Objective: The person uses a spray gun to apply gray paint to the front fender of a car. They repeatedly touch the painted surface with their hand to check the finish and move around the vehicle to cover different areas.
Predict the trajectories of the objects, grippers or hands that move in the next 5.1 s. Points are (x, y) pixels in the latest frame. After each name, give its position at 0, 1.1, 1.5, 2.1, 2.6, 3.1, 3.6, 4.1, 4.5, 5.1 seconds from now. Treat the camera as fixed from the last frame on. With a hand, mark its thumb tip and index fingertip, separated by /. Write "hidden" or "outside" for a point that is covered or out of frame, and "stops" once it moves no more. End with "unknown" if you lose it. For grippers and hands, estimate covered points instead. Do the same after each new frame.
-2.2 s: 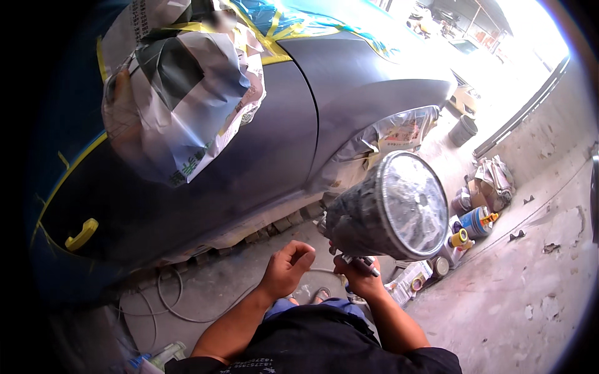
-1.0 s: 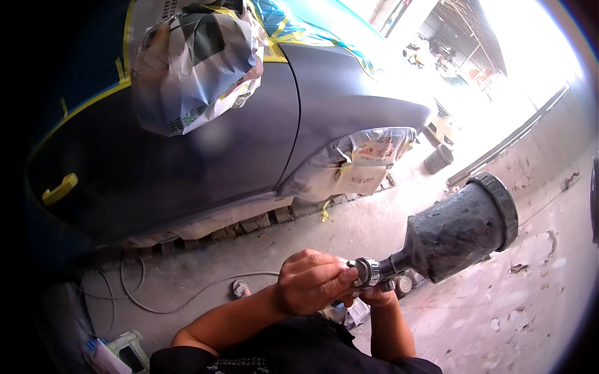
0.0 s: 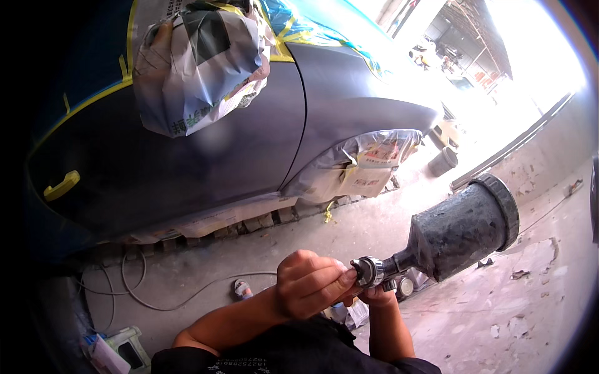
paint spray gun with gray cup: (434, 245) (435, 242) (432, 241) (428, 241) (418, 245) (389, 247) (337, 254) (242, 284) (228, 303) (240, 317)
left hand: (355, 288)/(353, 274) (348, 271)/(356, 262) (344, 274)/(356, 268) (346, 270)/(350, 263) (337, 273)/(340, 268) (319, 275)/(321, 271) (232, 279)/(229, 280) (140, 264)/(144, 264) (127, 258)/(134, 249) (131, 261)/(153, 259)
right hand: (369, 293)/(347, 273) (375, 288)/(349, 266) (368, 286)/(348, 267) (368, 287)/(347, 263) (358, 288)/(342, 268) (348, 285)/(336, 274) (307, 297)/(300, 293) (228, 314)/(224, 311) (219, 320)/(217, 315) (235, 334)/(232, 330)

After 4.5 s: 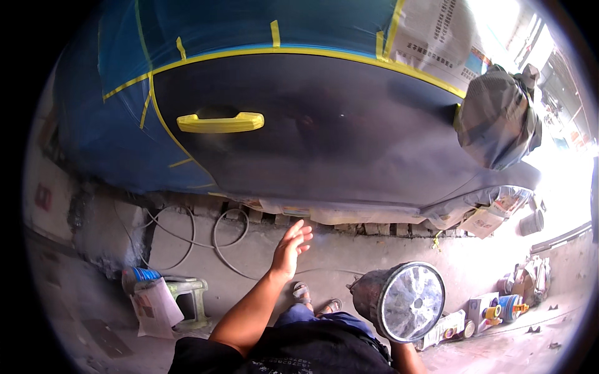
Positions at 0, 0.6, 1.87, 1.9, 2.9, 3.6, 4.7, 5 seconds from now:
paint spray gun with gray cup: (393, 299) (390, 313) (376, 300) (383, 301) (539, 346) (487, 342) (352, 278) (346, 273)
long gray air hose: (253, 279) (253, 279) (253, 279) (253, 279) (314, 303) (286, 305) (273, 279) (276, 277)
left hand: (299, 231)/(303, 223) (310, 237)/(322, 239) (265, 255)/(267, 257) (269, 258)/(270, 261) (291, 313)/(292, 309) (236, 297)/(232, 295) (271, 255)/(268, 251) (273, 254)/(270, 250)
right hand: (375, 313)/(375, 308) (377, 328)/(377, 324) (318, 313)/(316, 311) (322, 312)/(320, 310) (469, 335)/(483, 306) (434, 325)/(446, 309) (328, 281)/(327, 278) (323, 276)/(322, 274)

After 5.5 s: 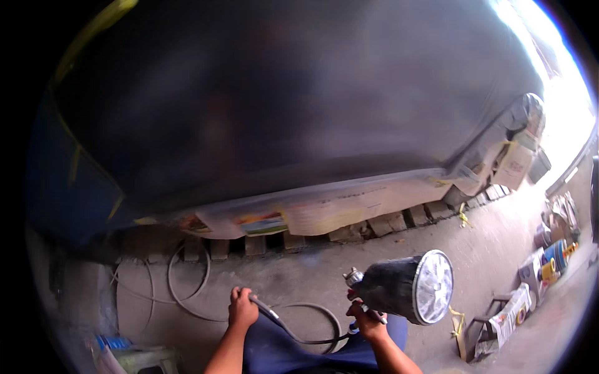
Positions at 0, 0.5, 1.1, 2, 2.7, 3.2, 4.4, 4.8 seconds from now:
paint spray gun with gray cup: (395, 288) (380, 294) (339, 312) (300, 314) (285, 313) (253, 310) (341, 334) (273, 293)
long gray air hose: (279, 323) (288, 320) (260, 333) (222, 317) (223, 314) (220, 313) stops
left hand: (254, 298)/(249, 292) (258, 298)/(254, 292) (229, 312)/(222, 309) (197, 297)/(192, 294) (202, 295)/(197, 293) stops
right hand: (352, 313)/(350, 313) (342, 309)/(341, 303) (303, 323)/(303, 321) (263, 316)/(262, 315) (251, 316)/(255, 311) (227, 314)/(224, 314) (287, 326)/(302, 314) (230, 311)/(237, 299)

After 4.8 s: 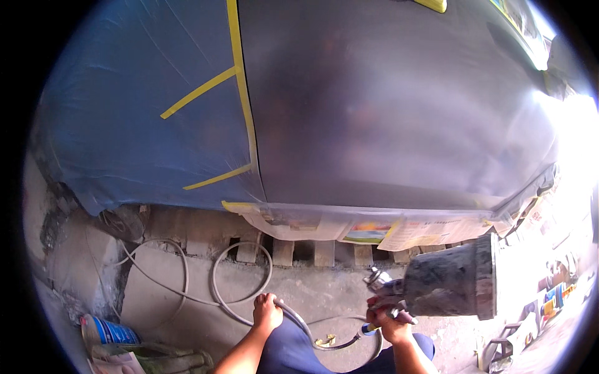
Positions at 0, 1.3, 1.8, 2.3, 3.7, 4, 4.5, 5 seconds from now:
paint spray gun with gray cup: (429, 288) (490, 290) (472, 274) (478, 273) (527, 262) (503, 273) (535, 266) (468, 309)
long gray air hose: (301, 322) (329, 330) (355, 336) (389, 335) (433, 319) (424, 325) (431, 320) (405, 328)
left hand: (281, 302)/(275, 299) (299, 305)/(292, 302) (318, 314)/(313, 312) (347, 323)/(338, 324) (387, 319)/(385, 319) (380, 322)/(379, 322) (377, 322)/(377, 321) (363, 320)/(361, 321)
right hand: (376, 312)/(374, 302) (456, 298)/(451, 300) (441, 291)/(439, 293) (456, 291)/(452, 286) (508, 264)/(504, 266) (484, 277)/(484, 276) (515, 267)/(512, 267) (456, 296)/(456, 293)

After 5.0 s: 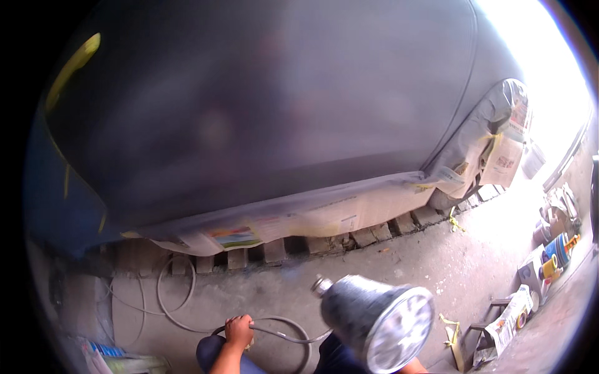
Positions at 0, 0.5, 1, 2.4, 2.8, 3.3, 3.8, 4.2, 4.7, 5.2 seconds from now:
paint spray gun with gray cup: (370, 320) (430, 275) (424, 298) (221, 364) outside outside outside (132, 339) outside (156, 341)
long gray air hose: (285, 337) (258, 335) (202, 353) outside outside outside outside outside outside outside
left hand: (253, 323)/(251, 323) (234, 326)/(233, 325) (184, 349)/(182, 347) outside outside outside outside outside outside outside
right hand: (347, 302)/(348, 298) (363, 280)/(369, 271) (339, 315)/(344, 303) (171, 330)/(180, 321) (250, 369)/(274, 351) (125, 339)/(132, 329) outside/(366, 359) (106, 337)/(116, 319) (135, 347)/(170, 330) (121, 326)/(136, 316)

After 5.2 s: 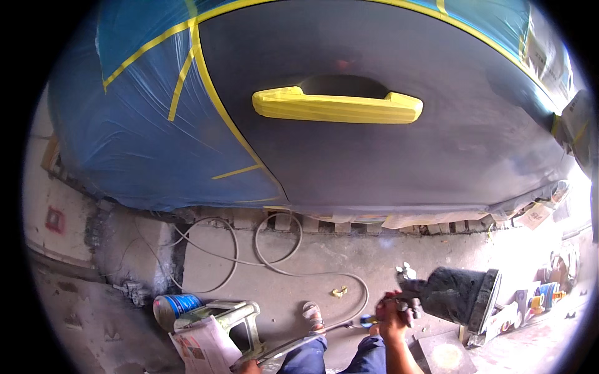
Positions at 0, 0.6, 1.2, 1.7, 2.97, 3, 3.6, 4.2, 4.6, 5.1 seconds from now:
paint spray gun with gray cup: (444, 297) (387, 302) (416, 299) (502, 286) (457, 307) (462, 304) (512, 288) (542, 281) (450, 319) (538, 292)
long gray air hose: (296, 344) (281, 340) (309, 344) (343, 333) (350, 339) (353, 337) (377, 325) (409, 320) (360, 338) (389, 320)
left hand: (263, 365)/(255, 361) (253, 365)/(246, 362) (260, 360)/(253, 356) (287, 351)/(278, 347) (286, 350)/(276, 346) (286, 351)/(276, 346) (298, 346)/(288, 340) (330, 344)/(318, 340) (320, 343)/(309, 340) (320, 341)/(308, 336)
right hand: (387, 302)/(391, 293) (337, 305)/(337, 298) (379, 310)/(377, 304) (471, 286)/(468, 286) (440, 299)/(439, 294) (442, 297)/(441, 292) (484, 285)/(484, 277) (522, 278)/(521, 273) (452, 295)/(452, 288) (514, 289)/(509, 285)

